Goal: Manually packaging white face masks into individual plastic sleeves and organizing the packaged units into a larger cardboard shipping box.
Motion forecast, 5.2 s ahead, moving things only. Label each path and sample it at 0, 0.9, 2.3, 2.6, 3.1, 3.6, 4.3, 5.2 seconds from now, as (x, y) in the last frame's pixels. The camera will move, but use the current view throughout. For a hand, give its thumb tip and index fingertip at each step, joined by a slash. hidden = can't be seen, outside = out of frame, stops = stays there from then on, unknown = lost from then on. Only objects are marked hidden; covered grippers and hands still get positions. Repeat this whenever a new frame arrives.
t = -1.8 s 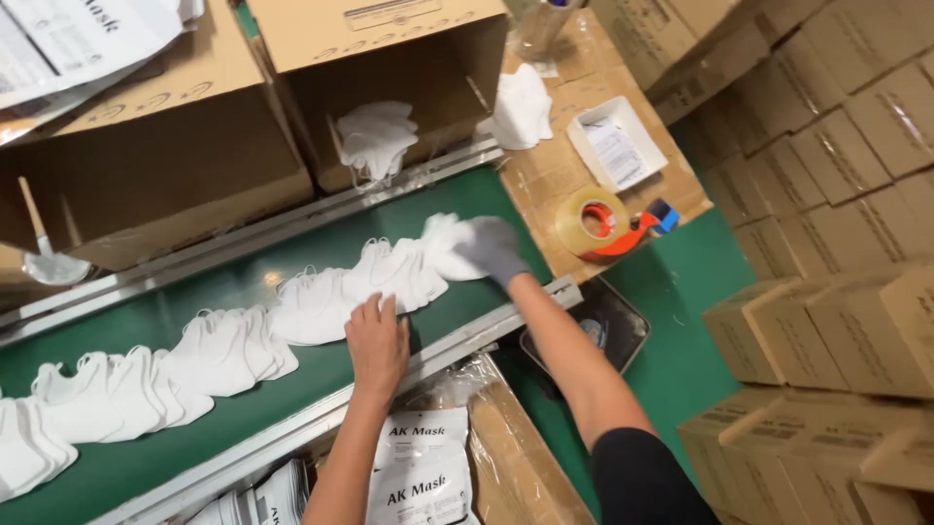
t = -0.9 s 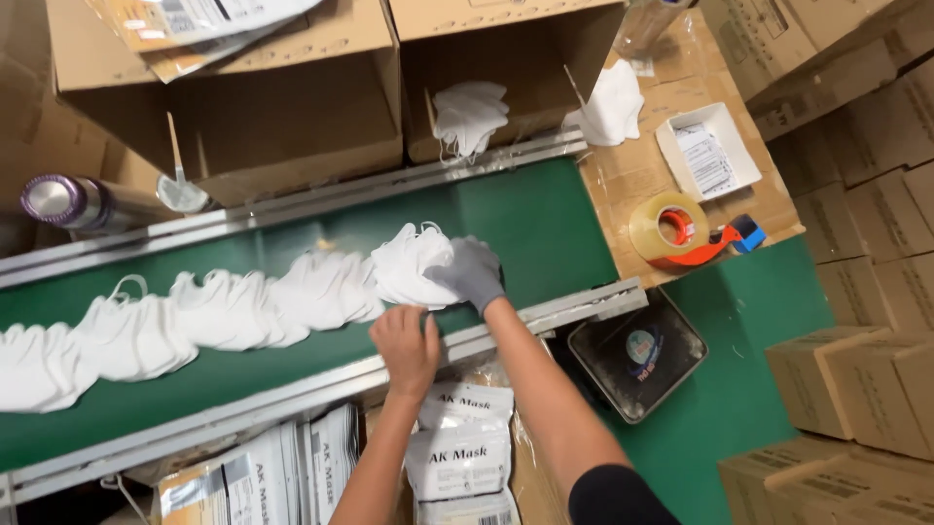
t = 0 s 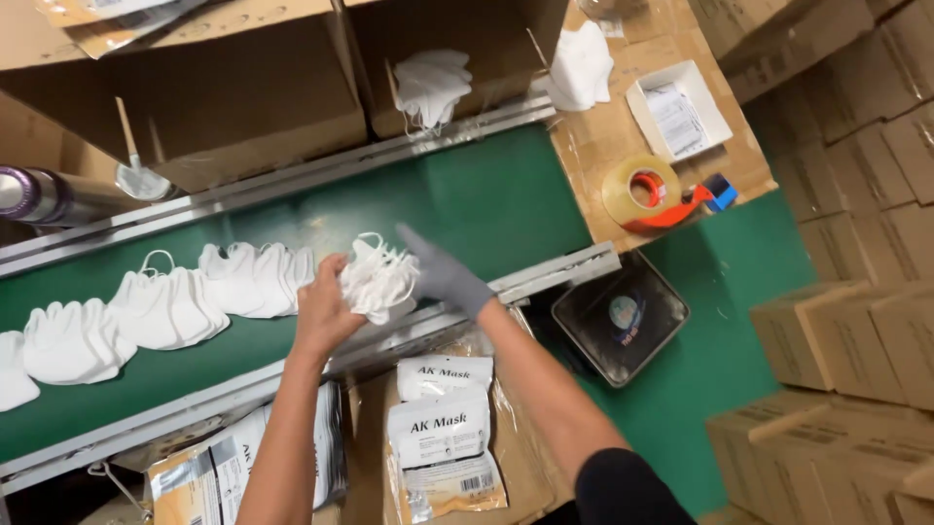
stack of white masks: (378, 280) (396, 220) (332, 426) (326, 417) hidden hidden hidden hidden
AK Mask plastic sleeve: (212, 474) (212, 474) (227, 469) (249, 424) (329, 451) (355, 478) (441, 392) (409, 382)
stack of white masks: (257, 280) (257, 280) (257, 280) (257, 280) (257, 280) (257, 280) (257, 280) (325, 211)
left hand: (376, 302)/(345, 255) (315, 381)/(296, 370) (298, 411)/(297, 409) (268, 446)/(233, 439) (324, 450)/(318, 428) (304, 386)/(304, 388) (463, 465)/(449, 434) (260, 258)/(249, 253)
right hand: (393, 289)/(387, 231) (383, 302)/(385, 262) (309, 417)/(324, 375) (340, 382)/(338, 363) (353, 398)/(348, 380) (357, 410)/(364, 396) (464, 343)/(476, 308) (382, 212)/(385, 189)

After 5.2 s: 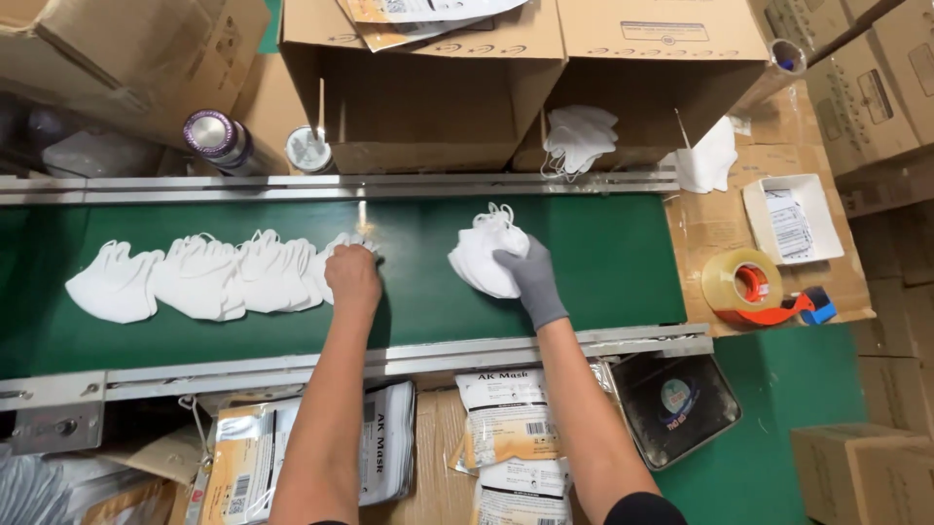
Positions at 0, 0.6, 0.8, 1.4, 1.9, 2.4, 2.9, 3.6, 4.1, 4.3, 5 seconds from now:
stack of white masks: (489, 255) (444, 262) (279, 307) (284, 340) (394, 317) (341, 334) (346, 346) (366, 346) (397, 368) (379, 419) (328, 484)
AK Mask plastic sleeve: (251, 459) (251, 459) (251, 459) (251, 459) (251, 459) (251, 459) (251, 459) (251, 459) (260, 457) (263, 460) (261, 482)
left hand: (362, 265)/(354, 259) (304, 293)/(289, 296) (321, 309)/(295, 293) (317, 346)/(295, 328) (403, 335)/(375, 293) (346, 334)/(329, 311) (356, 340)/(341, 319) (386, 356)/(368, 319) (324, 445)/(314, 447) (327, 432)/(327, 430) (313, 447)/(311, 448)
right hand: (493, 255)/(498, 234) (457, 266)/(463, 238) (333, 314)/(346, 274) (392, 284)/(398, 279) (406, 316)/(422, 256) (417, 306)/(405, 287) (375, 348)/(378, 320) (380, 359)/(378, 306) (421, 344)/(433, 314) (410, 385)/(410, 352) (357, 428)/(375, 391)

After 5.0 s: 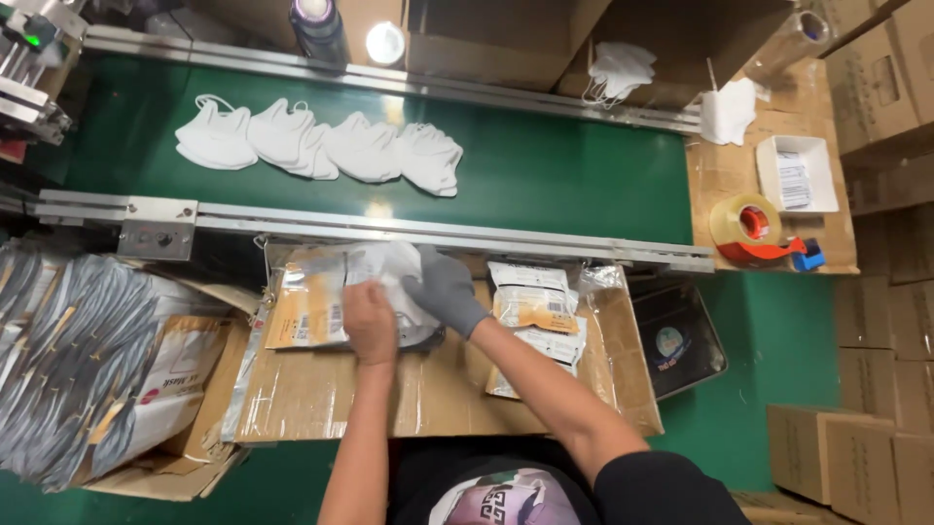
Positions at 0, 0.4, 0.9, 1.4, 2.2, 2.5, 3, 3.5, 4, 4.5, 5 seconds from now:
stack of white masks: (397, 284) (444, 270) hidden hidden hidden hidden hidden hidden hidden hidden hidden
AK Mask plastic sleeve: (324, 299) (439, 228) (449, 286) (467, 323) (524, 359) stops
stack of white masks: (429, 157) (429, 157) (429, 157) (429, 157) (429, 157) (501, 162) (528, 124) (486, 133) (353, 125) (390, 162) (418, 159)
left hand: (369, 284)/(367, 285) (440, 286)/(430, 279) (431, 299)/(427, 296) (439, 271)/(436, 271) (439, 269)/(438, 264) (450, 171)/(440, 168) (498, 174)/(482, 152) (406, 153)/(382, 134) (371, 169)/(347, 155) (382, 185)/(365, 169) (416, 210)/(400, 162)
right hand: (405, 280)/(423, 256) (458, 254)/(454, 249) (464, 289)/(461, 278) (456, 294)/(463, 297) (534, 247)/(552, 249) (485, 174)/(497, 175) (512, 157)/(513, 147) (484, 157)/(481, 146) (390, 154)/(389, 138) (427, 191)/(454, 153) (407, 214)/(437, 152)

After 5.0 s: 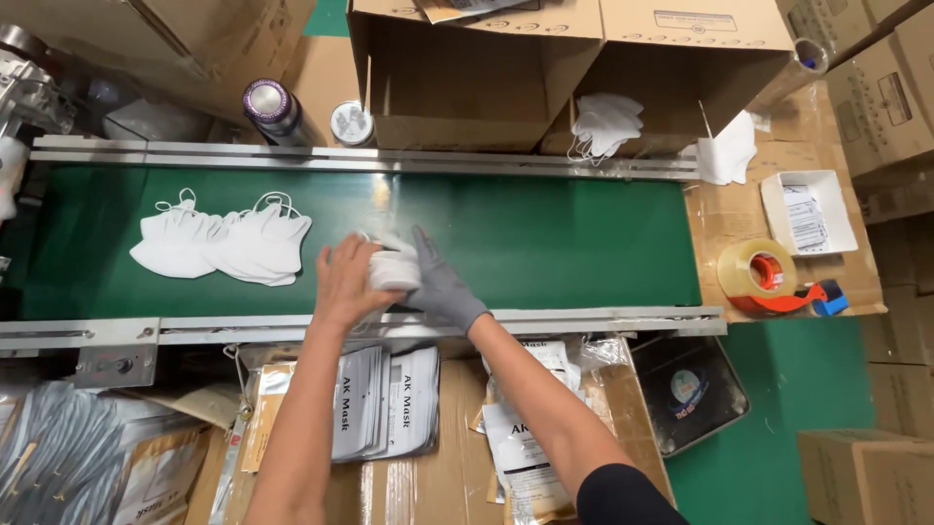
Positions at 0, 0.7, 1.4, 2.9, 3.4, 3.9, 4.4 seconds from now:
stack of white masks: (391, 267) (398, 269) (424, 285) (412, 369) (390, 424) (467, 450) hidden
AK Mask plastic sleeve: (292, 413) (292, 413) (292, 413) (290, 428) (299, 418) (452, 336) (488, 425)
left hand: (400, 297)/(378, 247) (404, 300)/(401, 271) (415, 273)/(406, 259) (349, 405)/(345, 399) (366, 397)/(360, 394) (416, 400)/(396, 383) (484, 451)/(465, 429)
right hand: (392, 301)/(418, 227) (423, 278)/(408, 260) (473, 297)/(465, 287) (436, 342)/(433, 319) (413, 376)/(409, 367) (464, 379)/(462, 354) (475, 396)/(471, 370)

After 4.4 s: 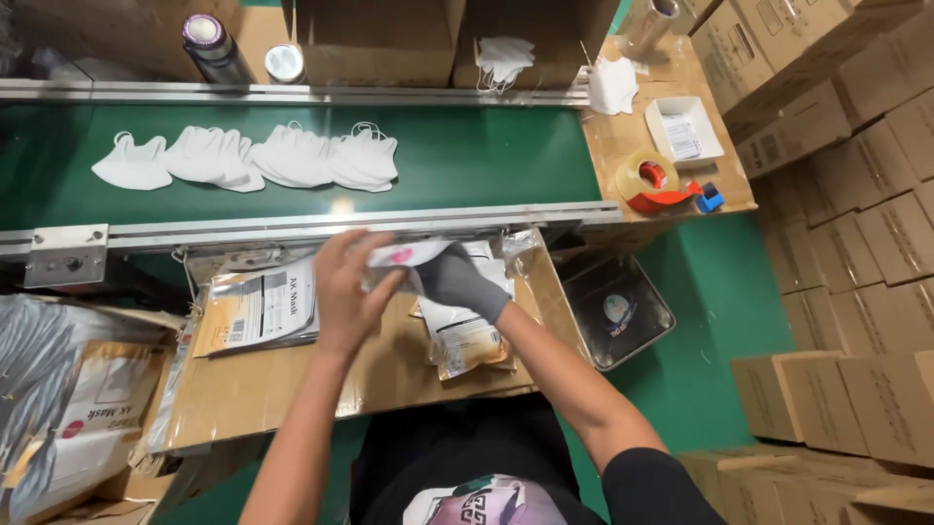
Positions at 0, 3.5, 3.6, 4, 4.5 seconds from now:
pile of packaged AK Mask pouches: (467, 314) (467, 314) (467, 314) (467, 314) (447, 302)
open cardboard shipping box: hidden outside (916, 250) (645, 327) (625, 338)
right hand: (409, 275)/(403, 255) outside outside (615, 360)/(618, 361) (493, 303)/(494, 310)

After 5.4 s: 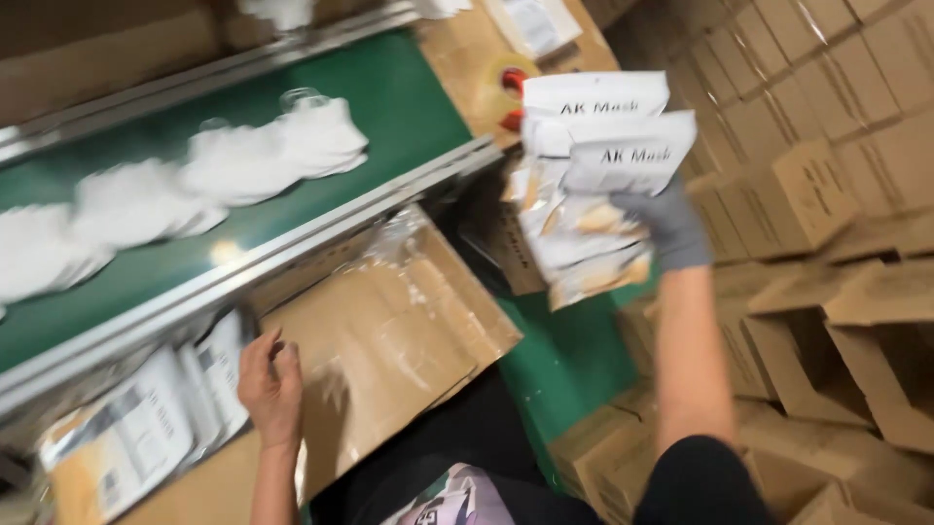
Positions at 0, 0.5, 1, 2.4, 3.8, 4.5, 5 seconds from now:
pile of packaged AK Mask pouches: (595, 187) (512, 301) (535, 272) hidden hidden hidden hidden
stack of white masks: (314, 136) (314, 136) (314, 136) (216, 209) (177, 246) (214, 254) (245, 166)
right hand: (605, 204)/(610, 160) (514, 270)/(522, 270) (534, 231)/(540, 232) (245, 216)/(267, 196) (254, 273)/(231, 261) (280, 265)/(260, 215) (297, 253)/(274, 220)

